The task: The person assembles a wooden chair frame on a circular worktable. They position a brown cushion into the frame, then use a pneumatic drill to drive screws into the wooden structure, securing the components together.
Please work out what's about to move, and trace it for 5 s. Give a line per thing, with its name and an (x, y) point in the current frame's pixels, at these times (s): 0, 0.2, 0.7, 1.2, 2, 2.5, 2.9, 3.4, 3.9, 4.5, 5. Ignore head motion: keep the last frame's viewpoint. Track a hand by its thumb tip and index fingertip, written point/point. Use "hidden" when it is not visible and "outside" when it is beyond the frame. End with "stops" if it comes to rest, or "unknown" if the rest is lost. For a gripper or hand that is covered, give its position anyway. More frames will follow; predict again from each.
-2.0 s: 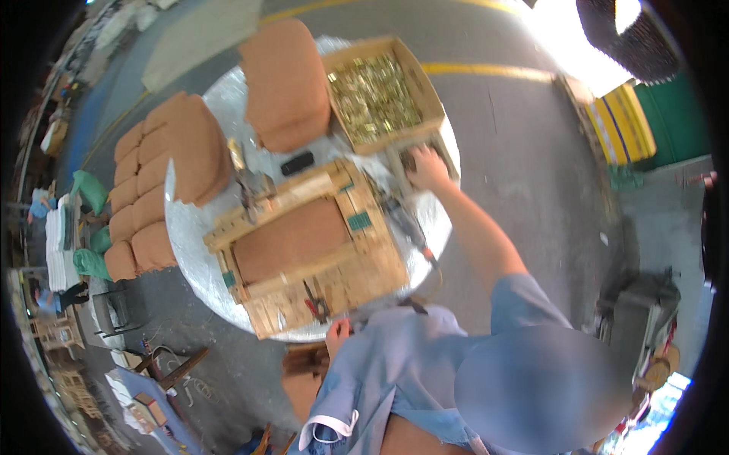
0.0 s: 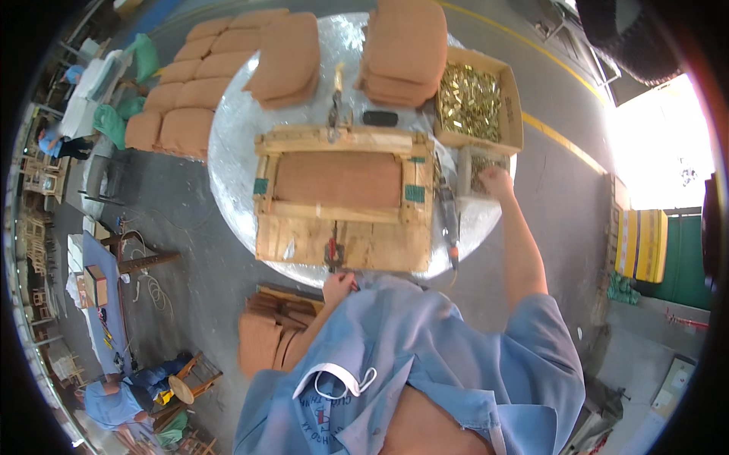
handful of small brass screws: (483, 176) (483, 176) (381, 235) (369, 240) stops
right hand: (482, 173)/(484, 174) (479, 171)/(479, 172) (376, 237)/(379, 235) (367, 251)/(365, 240) (433, 187)/(434, 183) (431, 188)/(431, 186) (434, 188)/(434, 184) (435, 188)/(435, 186) (408, 177)/(413, 175) (411, 169)/(409, 163) (416, 161)/(414, 158)

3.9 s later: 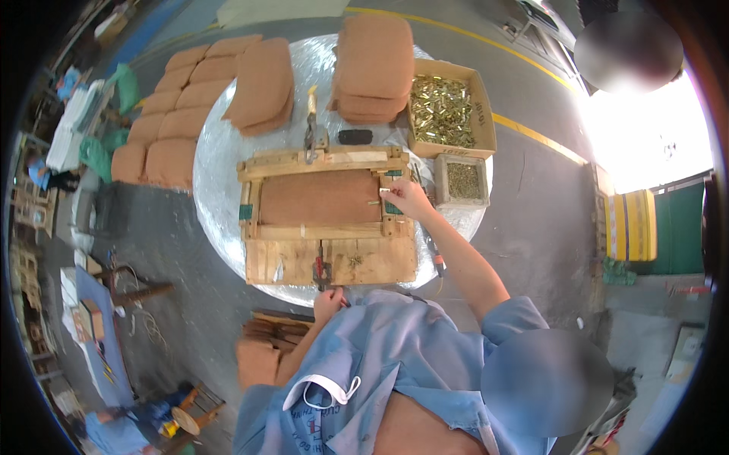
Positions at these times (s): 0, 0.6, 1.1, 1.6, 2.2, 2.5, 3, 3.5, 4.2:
small brass bracket: (385, 191) (384, 180) (388, 181) (387, 172) (377, 181) stops
right hand: (385, 194)/(390, 192) (388, 186)/(385, 180) (392, 178)/(390, 175) (387, 173)/(389, 168) (377, 184)/(380, 179) (377, 179)/(377, 174) (381, 184)/(385, 181) (376, 178)/(387, 182) (376, 211)/(381, 206)

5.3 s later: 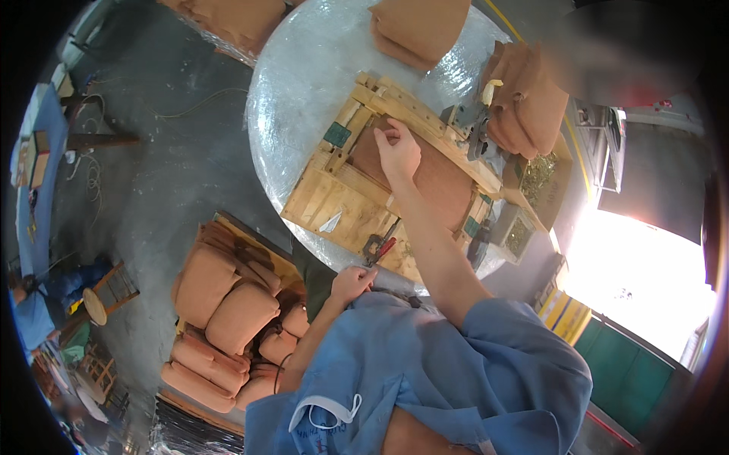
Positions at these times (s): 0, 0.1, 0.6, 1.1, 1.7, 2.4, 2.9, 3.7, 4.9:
grey pneumatic screwdriver with orange collar: (478, 245) (478, 245) (478, 245) (474, 248) (471, 285) (483, 304) (450, 304) (450, 323) (450, 327)
left hand: (376, 273)/(370, 284) (374, 273)/(374, 282) (325, 255)/(327, 264) (313, 247)/(313, 256) (466, 275)/(457, 273) (474, 273)/(473, 289) (434, 283)/(428, 298) (379, 261)/(376, 267) (395, 246)/(392, 255)
right hand: (377, 132)/(385, 125) (374, 132)/(383, 128) (378, 132)/(386, 129) (463, 251)/(481, 248) (461, 290)/(476, 278) (470, 318)/(476, 302) (452, 299)/(457, 289) (450, 313)/(460, 313) (457, 321)/(463, 318)

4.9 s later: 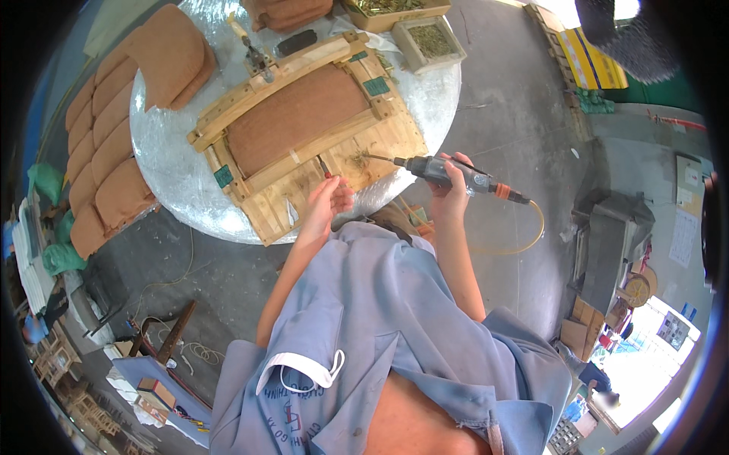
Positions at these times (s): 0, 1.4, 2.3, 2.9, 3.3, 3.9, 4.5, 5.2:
grey pneumatic screwdriver with orange collar: (452, 175) (437, 196) (446, 188) (449, 187) (443, 185) (438, 180) (438, 177) (440, 163)
left hand: (333, 177)/(346, 181) (278, 148)/(329, 135) (309, 158)/(322, 157) (310, 158)/(325, 157) (315, 160)/(324, 158) (323, 170)/(332, 176) (328, 178)/(332, 186) (331, 170)/(341, 177)
right hand: (450, 166)/(459, 155) (431, 198)/(446, 165) (441, 188)/(456, 157) (446, 186)/(461, 155) (443, 187)/(456, 156) (435, 180)/(445, 149) (431, 176)/(441, 146) (437, 162)/(443, 134)

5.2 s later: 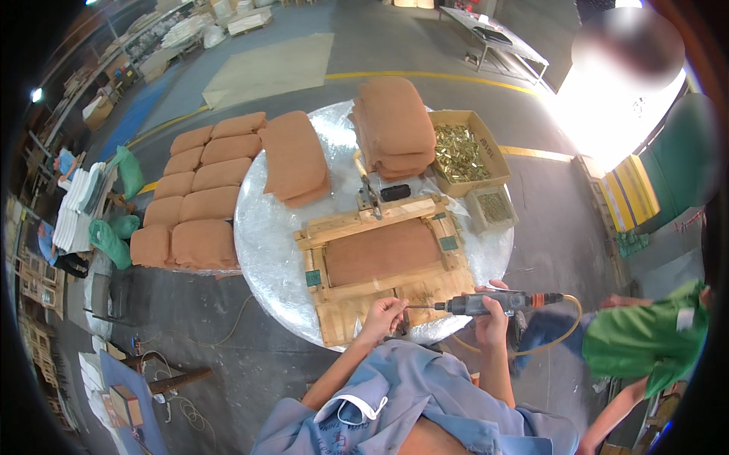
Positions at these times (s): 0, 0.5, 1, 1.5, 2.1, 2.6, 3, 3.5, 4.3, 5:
grey pneumatic screwdriver with orange collar: (487, 303) (493, 253) (501, 245) (498, 243) (485, 229) (475, 212) (470, 210) (466, 209) (454, 200) (484, 227)
left hand: (405, 299)/(410, 307) (395, 248)/(395, 251) (419, 247)/(429, 232) (422, 245)/(428, 233) (424, 248)/(429, 237) (426, 245)/(430, 233) (425, 245)/(431, 232) (426, 245)/(430, 233) (425, 246)/(431, 234) (392, 246)/(407, 247)
right hand: (486, 300)/(493, 281) (486, 248)/(498, 233) (490, 238)/(506, 226) (488, 238)/(504, 227) (468, 224)/(483, 212) (457, 209)/(469, 197) (453, 208)/(464, 196) (449, 208)/(461, 196) (436, 205)/(446, 192) (466, 223)/(479, 207)

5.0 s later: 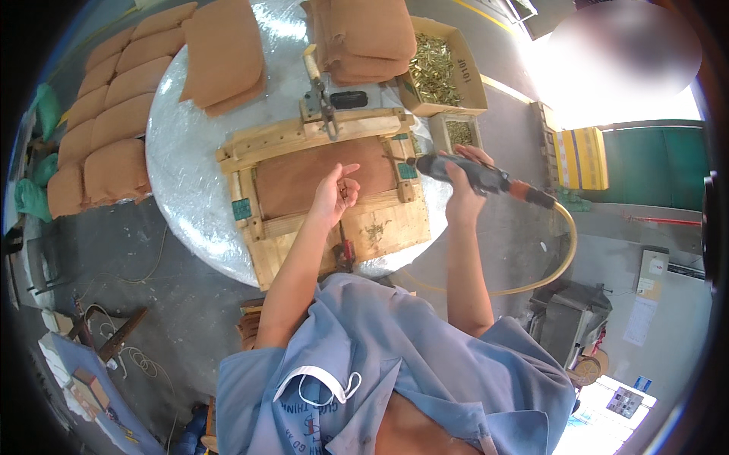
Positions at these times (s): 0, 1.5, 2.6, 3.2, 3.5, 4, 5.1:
grey pneumatic screwdriver with orange collar: (469, 174) (460, 245) (447, 225) (452, 212) (459, 201) (440, 142) (443, 125)
left hand: (340, 167)/(357, 168) (331, 204)/(341, 202) (332, 198)/(337, 206) (336, 192)/(338, 198) (343, 184)/(350, 194) (327, 185)/(331, 198) (330, 185)/(331, 198)
right hand: (450, 165)/(467, 147) (451, 244)/(473, 217) (433, 223)/(449, 199) (434, 211)/(449, 189) (440, 192)/(459, 173) (424, 136)/(439, 124) (419, 125)/(431, 117)

